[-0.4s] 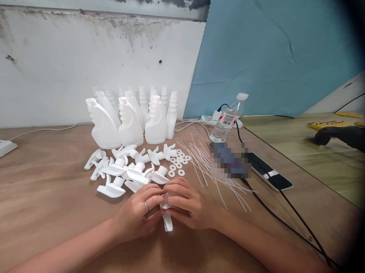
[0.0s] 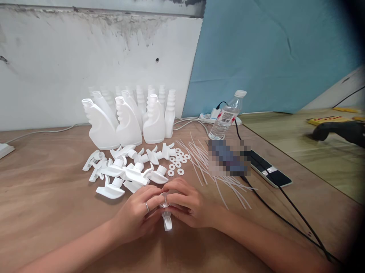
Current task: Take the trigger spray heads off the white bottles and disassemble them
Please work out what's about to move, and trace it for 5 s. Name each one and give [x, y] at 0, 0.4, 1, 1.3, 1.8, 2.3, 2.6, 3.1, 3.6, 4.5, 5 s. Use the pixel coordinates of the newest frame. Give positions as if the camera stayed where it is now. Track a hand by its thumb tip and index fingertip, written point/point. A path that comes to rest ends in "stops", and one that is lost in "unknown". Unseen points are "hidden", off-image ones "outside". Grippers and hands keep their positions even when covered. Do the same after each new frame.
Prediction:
thin translucent dip tube: hidden hidden hidden hidden [198, 159] [197, 143] [198, 169] [210, 173] [210, 174] [214, 208] [175, 208]
small white ring gasket: [164, 199] [164, 201] [162, 201] [163, 206] [161, 218] [166, 212] [166, 213] [166, 212] [166, 212] hidden hidden
left hand: [161, 209]/[171, 201] [160, 209]/[169, 204] [158, 207]/[161, 198] [158, 212]/[162, 197] [165, 225]/[163, 209] [168, 220]/[169, 209] [168, 223]/[173, 200] [167, 221]/[171, 204] [167, 222]/[171, 205] [168, 222]/[168, 212] [168, 222]/[165, 213]
right hand: [170, 208]/[163, 203] [171, 208]/[164, 205] [170, 208]/[157, 197] [171, 213]/[160, 209] [199, 164]/[202, 168] [189, 169]/[187, 173] [179, 194]/[180, 191] [178, 196]/[179, 196] [178, 197]/[178, 197] [168, 211]/[171, 218] [166, 209]/[176, 217]

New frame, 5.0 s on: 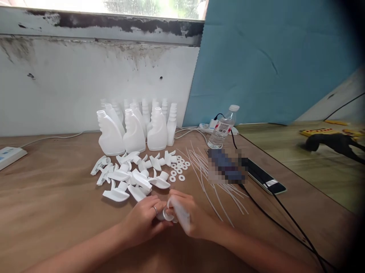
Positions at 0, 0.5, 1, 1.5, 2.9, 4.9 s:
white trigger spray head: [167, 215] [174, 216] [173, 216] [188, 247] [266, 104] [183, 170]
white plastic bottle: [110, 136] [110, 136] [108, 135] [109, 145] [143, 147] [179, 219]
thin translucent dip tube: [178, 208] [181, 168] [179, 160] [157, 187] [202, 121] hidden
left hand: [171, 223]/[169, 215] [113, 145]/[102, 135] [106, 148]/[100, 145] [94, 151]/[89, 144] [125, 161]/[122, 148] unknown
right hand: [170, 209]/[179, 216] [173, 203]/[173, 207] [169, 212]/[170, 201] [174, 238]/[165, 227] [249, 107]/[225, 112] [176, 188]/[169, 173]

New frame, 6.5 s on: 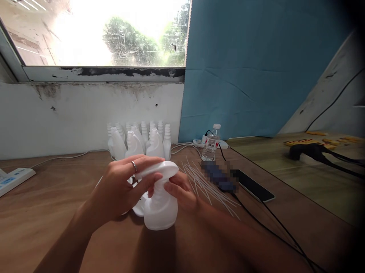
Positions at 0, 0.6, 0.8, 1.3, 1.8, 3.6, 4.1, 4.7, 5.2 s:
white trigger spray head: [160, 171] [163, 173] [163, 173] [164, 175] [167, 174] [9, 146] [13, 146] stops
white plastic bottle: [160, 210] [162, 212] [163, 211] [163, 211] [167, 212] [36, 175] [41, 175] stops
white trigger spray head: [106, 180] [106, 180] [106, 180] [106, 180] [106, 180] [106, 180] [106, 180] [109, 178] [154, 215]
left hand: [156, 173]/[164, 162] [160, 174]/[169, 164] [159, 174]/[168, 166] [161, 177]/[168, 171] [160, 221]/[154, 197] [53, 180]/[26, 194] [47, 181]/[26, 182] [104, 183]/[105, 180] [146, 224]/[145, 220]
right hand: [164, 186]/[157, 184] [156, 187]/[153, 171] [158, 188]/[154, 182] [157, 190]/[158, 184] [160, 202]/[156, 194] [178, 192]/[170, 190] [179, 191]/[175, 188] [178, 193]/[177, 191] [181, 197]/[173, 195]

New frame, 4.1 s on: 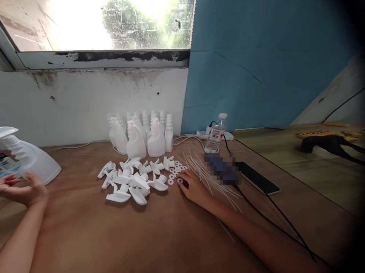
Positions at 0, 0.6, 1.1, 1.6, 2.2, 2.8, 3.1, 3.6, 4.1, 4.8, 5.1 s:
white trigger spray head: [106, 169] [106, 167] [149, 208] [157, 216] [161, 214] [160, 212] [159, 214] stops
thin translucent dip tube: hidden hidden hidden hidden hidden hidden hidden [194, 173] [189, 164] [187, 188] [186, 188]
small white ring gasket: [180, 180] [175, 181] [173, 183] [161, 210] [162, 211] [160, 209] [159, 211] [159, 211] [161, 211] [161, 212] hidden
left hand: [50, 170]/[30, 170] [106, 173]/[107, 170] [145, 212]/[144, 208] [156, 220]/[158, 209] [159, 220]/[167, 216] [158, 219]/[161, 213] [157, 220]/[160, 213] [158, 219]/[161, 210] [159, 221]/[162, 204] [159, 221]/[166, 204] [160, 221]/[168, 203]
right hand: [180, 181]/[175, 178] [179, 183]/[178, 182] [181, 187]/[173, 185] [173, 213]/[161, 211] [170, 214]/[161, 215] [185, 180]/[177, 179] [204, 169]/[204, 173] [196, 181]/[198, 183] [190, 180]/[193, 181] [171, 199]/[171, 201] [162, 207]/[165, 211]

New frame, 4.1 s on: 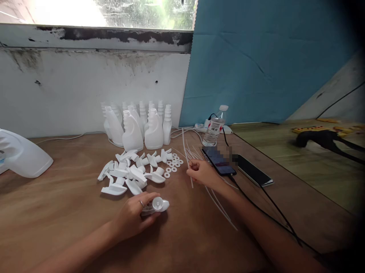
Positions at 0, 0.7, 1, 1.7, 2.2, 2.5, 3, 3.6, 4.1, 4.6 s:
white trigger spray head: [157, 206] [157, 206] [157, 207] [154, 206] [153, 204] [163, 193] [202, 154] [196, 155] [216, 141] [179, 144]
white plastic bottle: [132, 133] [132, 133] [132, 133] [132, 133] [132, 133] [132, 134] [117, 127] [136, 147] [166, 171] [165, 189]
thin translucent dip tube: [186, 157] [185, 181] [183, 180] [181, 171] [156, 163] [143, 149] [174, 135] [178, 151] hidden hidden
left hand: [155, 213]/[159, 196] [155, 213]/[162, 196] [156, 213]/[165, 196] [155, 214]/[159, 198] [127, 144]/[120, 137] [128, 145]/[123, 141] [106, 132]/[105, 121] [124, 148]/[128, 138] [152, 181]/[155, 163] [165, 176]/[161, 146]
right hand: [188, 172]/[191, 173] [169, 191]/[168, 194] [159, 199]/[162, 203] [159, 202]/[158, 204] [159, 211]/[157, 199] [167, 195]/[164, 181] [204, 157]/[199, 148] [196, 159]/[198, 149] [214, 141]/[215, 134] [169, 156]/[167, 138]

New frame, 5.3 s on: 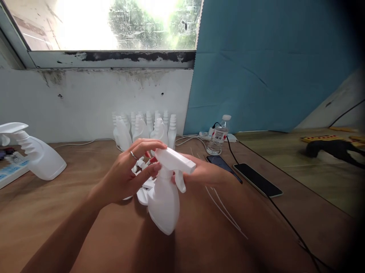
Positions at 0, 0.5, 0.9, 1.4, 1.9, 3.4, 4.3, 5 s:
white trigger spray head: [174, 162] [156, 169] [157, 161] [161, 167] [162, 168] [166, 161] [118, 123] [186, 187]
white plastic bottle: [164, 203] [160, 208] [161, 202] [161, 203] [161, 203] [168, 212] [108, 164] [140, 188]
left hand: [157, 165]/[166, 149] [173, 191]/[166, 150] [151, 166]/[164, 153] [150, 171]/[166, 158] [150, 172]/[164, 159] [158, 213]/[159, 194] [105, 171]/[96, 161] [129, 197]/[135, 185]
right hand: [171, 180]/[153, 163] [153, 183]/[148, 176] [164, 171]/[154, 186] [160, 180]/[152, 186] [164, 181]/[152, 183] [161, 184]/[150, 183] [184, 174]/[182, 160] [183, 194]/[178, 179]

